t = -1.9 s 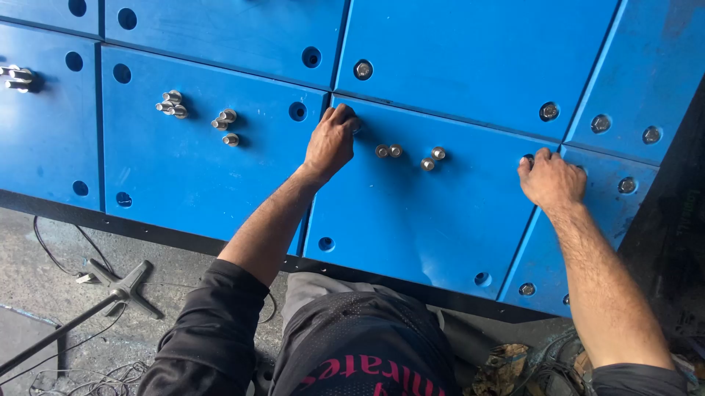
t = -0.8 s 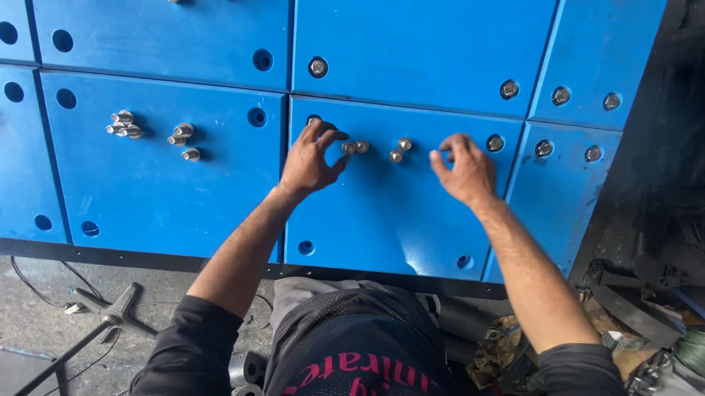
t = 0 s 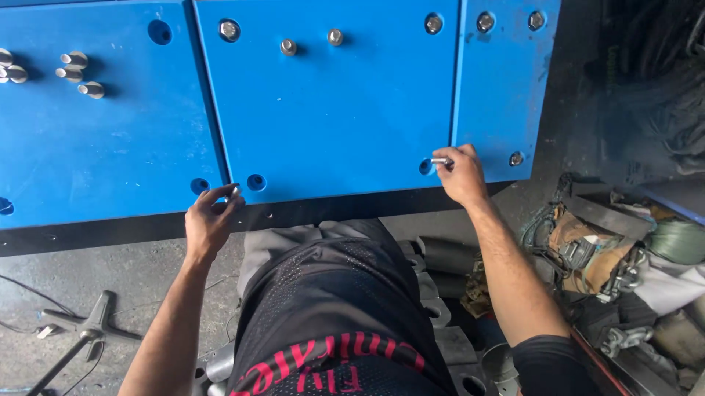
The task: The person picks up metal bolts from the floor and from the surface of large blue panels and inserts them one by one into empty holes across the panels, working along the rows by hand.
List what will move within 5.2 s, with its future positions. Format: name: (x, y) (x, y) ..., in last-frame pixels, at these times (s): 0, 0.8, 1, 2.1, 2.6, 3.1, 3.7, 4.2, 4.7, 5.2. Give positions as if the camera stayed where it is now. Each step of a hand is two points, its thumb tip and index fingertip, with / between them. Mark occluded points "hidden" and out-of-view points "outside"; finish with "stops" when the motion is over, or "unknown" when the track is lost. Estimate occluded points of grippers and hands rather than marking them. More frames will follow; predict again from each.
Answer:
steel hex bolt: (235, 191) (245, 190) (245, 190) (271, 187) (263, 182) (263, 187) (263, 189) (257, 192) hidden hidden
steel hex bolt: (441, 161) (430, 163) (429, 162) (427, 175) (427, 173) (422, 176) (421, 175) (414, 181) stops
left hand: (241, 198)/(235, 187) (250, 197)/(245, 184) (250, 197)/(244, 185) (262, 192)/(259, 187) (259, 191)/(259, 185) (256, 196)/(261, 185) (253, 199)/(263, 187) (257, 220)/(262, 192) (252, 196)/(255, 184) (254, 203)/(263, 188)
right hand: (438, 164)/(436, 154) (427, 169)/(432, 155) (427, 169)/(433, 157) (429, 178)/(443, 169) (431, 180)/(444, 168) (425, 174)/(444, 170) (425, 175)/(444, 171) (423, 176)/(441, 173) (422, 175)/(437, 176) (422, 187)/(432, 173)

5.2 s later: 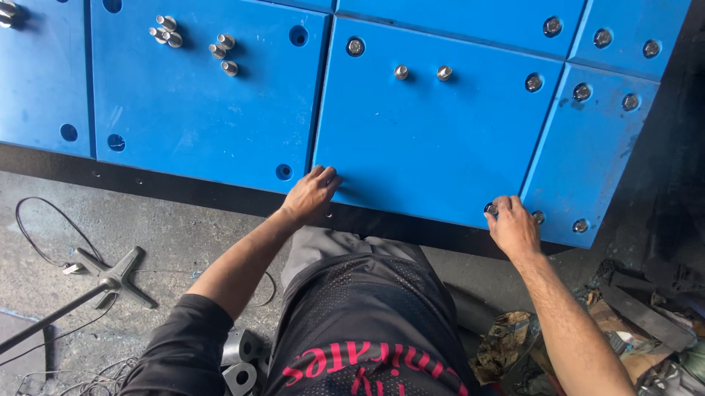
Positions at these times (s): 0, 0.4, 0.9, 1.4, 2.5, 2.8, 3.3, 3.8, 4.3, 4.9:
steel hex bolt: (492, 209) (489, 210) (489, 211) (488, 209) (594, 243) (630, 255) stops
steel hex bolt: (401, 73) (401, 73) (401, 73) (401, 73) (399, 123) (420, 228) (491, 238) (565, 248) stops
steel hex bolt: (444, 73) (444, 73) (444, 73) (444, 73) (434, 126) (461, 232) (605, 249) stops
left hand: (328, 192)/(340, 180) (335, 184)/(334, 177) (327, 194)/(338, 178) (330, 205)/(343, 181) (401, 127)/(402, 119) (420, 228)/(422, 219) (409, 198)/(403, 182) (346, 85)/(337, 80) outside outside
right hand: (486, 217)/(499, 205) (485, 219)/(499, 211) (485, 215)/(504, 206) (489, 213)/(505, 208) (428, 126)/(436, 121) (457, 230)/(464, 224) (459, 195)/(470, 189) (475, 142)/(480, 140) outside (532, 12)/(541, 16)

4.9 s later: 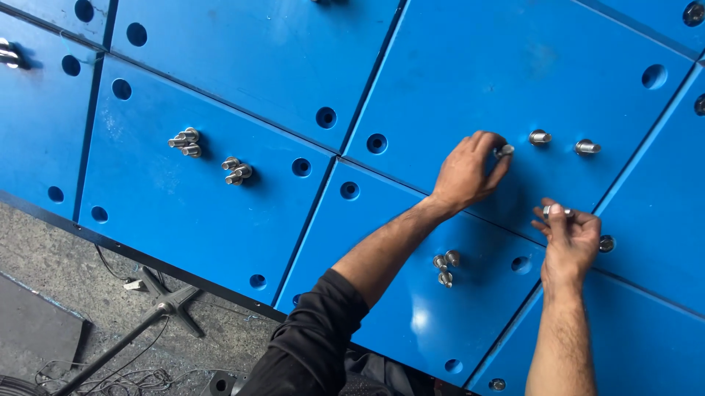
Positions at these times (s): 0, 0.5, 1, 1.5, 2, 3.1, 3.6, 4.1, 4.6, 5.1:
steel hex bolt: (503, 151) hidden hidden hidden hidden hidden hidden hidden hidden (326, 143)
steel hex bolt: (556, 212) (544, 259) (546, 257) (546, 256) (548, 254) (551, 263) (560, 250) (543, 226) (539, 222) (534, 219)
left hand: (507, 160)/(504, 144) (363, 171)/(356, 143) (359, 168)/(361, 148) (362, 166)/(362, 146) (363, 164)/(364, 145) (357, 160)/(361, 143) (345, 153)/(349, 139) (348, 144)/(351, 136) (349, 142)/(351, 135) (337, 144)/(334, 129)
right hand: (557, 205)/(567, 208) (513, 245)/(540, 233) (519, 243)/(540, 232) (519, 245)/(541, 233) (522, 242)/(543, 231) (510, 242)/(535, 233) (530, 244)/(547, 235) (525, 228)/(534, 214) (522, 223)/(529, 212) (520, 219)/(542, 220)

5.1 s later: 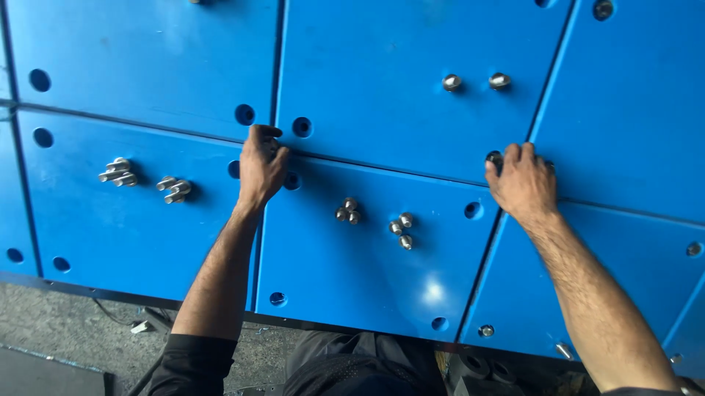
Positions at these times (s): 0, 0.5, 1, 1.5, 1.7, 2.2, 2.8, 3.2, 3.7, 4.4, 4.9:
steel hex bolt: (271, 144) (286, 141) (291, 134) hidden hidden hidden hidden hidden hidden (319, 111) (319, 111)
steel hex bolt: (499, 81) (499, 81) (499, 81) (499, 81) (499, 81) (499, 81) (499, 81) (499, 81) (511, 88) outside outside
left hand: (283, 142)/(276, 128) (289, 139)/(290, 127) (291, 136)/(301, 130) (298, 126)/(295, 124) (296, 125)/(291, 122) (295, 140)/(298, 132) (295, 134)/(298, 128) (295, 131)/(303, 127) (336, 143)/(341, 127) (459, 105)/(463, 75) (457, 102)/(462, 75)
right hand: (487, 163)/(508, 158) (491, 163)/(509, 159) (485, 161)/(506, 157) (486, 160)/(493, 170) (487, 164)/(493, 173) (484, 171)/(491, 179) (489, 165)/(495, 174) (495, 158)/(500, 167) (500, 92)/(513, 88) (561, 11)/outside (567, 6)/outside

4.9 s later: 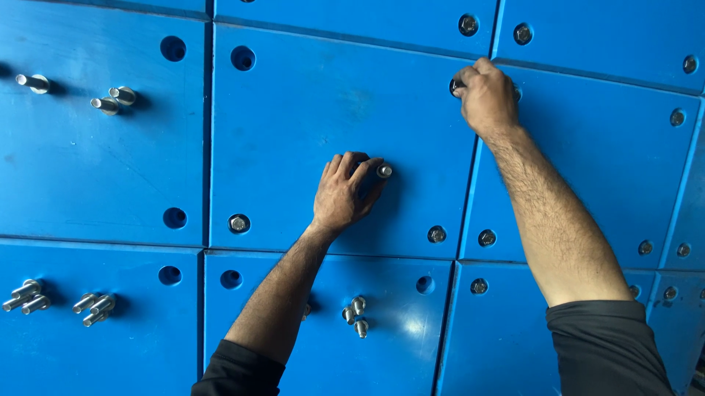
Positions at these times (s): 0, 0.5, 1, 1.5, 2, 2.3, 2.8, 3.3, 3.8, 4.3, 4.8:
steel hex bolt: (383, 172) (383, 172) (383, 172) (383, 172) (380, 171) (373, 164) (262, 87) (274, 77) (277, 72) (272, 75) (279, 73)
left hand: (383, 184)/(380, 161) (380, 180)/(376, 156) (377, 182)/(374, 156) (377, 183)/(372, 157) (379, 181)/(374, 164) (376, 167)/(364, 158) (258, 93)/(261, 73) (260, 75)/(260, 72) (274, 71)/(271, 67) (265, 75)/(270, 63) (268, 75)/(274, 61)
right hand: (457, 92)/(458, 81) (451, 78)/(470, 75) (448, 79)/(470, 88) (449, 81)/(475, 84) (450, 69)/(468, 90) (394, 180)/(411, 163) (401, 201)/(415, 178) stops

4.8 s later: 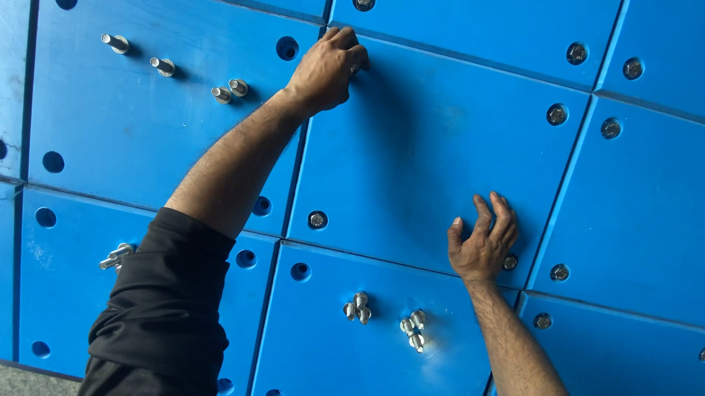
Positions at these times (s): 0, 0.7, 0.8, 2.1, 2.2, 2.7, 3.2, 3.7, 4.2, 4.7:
left hand: (349, 70)/(358, 56) (348, 65)/(360, 59) (345, 66)/(361, 62) (340, 131)/(346, 125) (345, 143)/(348, 135) (311, 368)/(305, 352) outside/(289, 386) (280, 394)/(288, 381) stops
right hand: (458, 218)/(479, 197) (459, 214)/(478, 193) (458, 215)/(477, 193) (463, 219)/(480, 199) (465, 221)/(482, 200) (484, 264)/(498, 254) outside/(498, 391) outside/(495, 390) stops

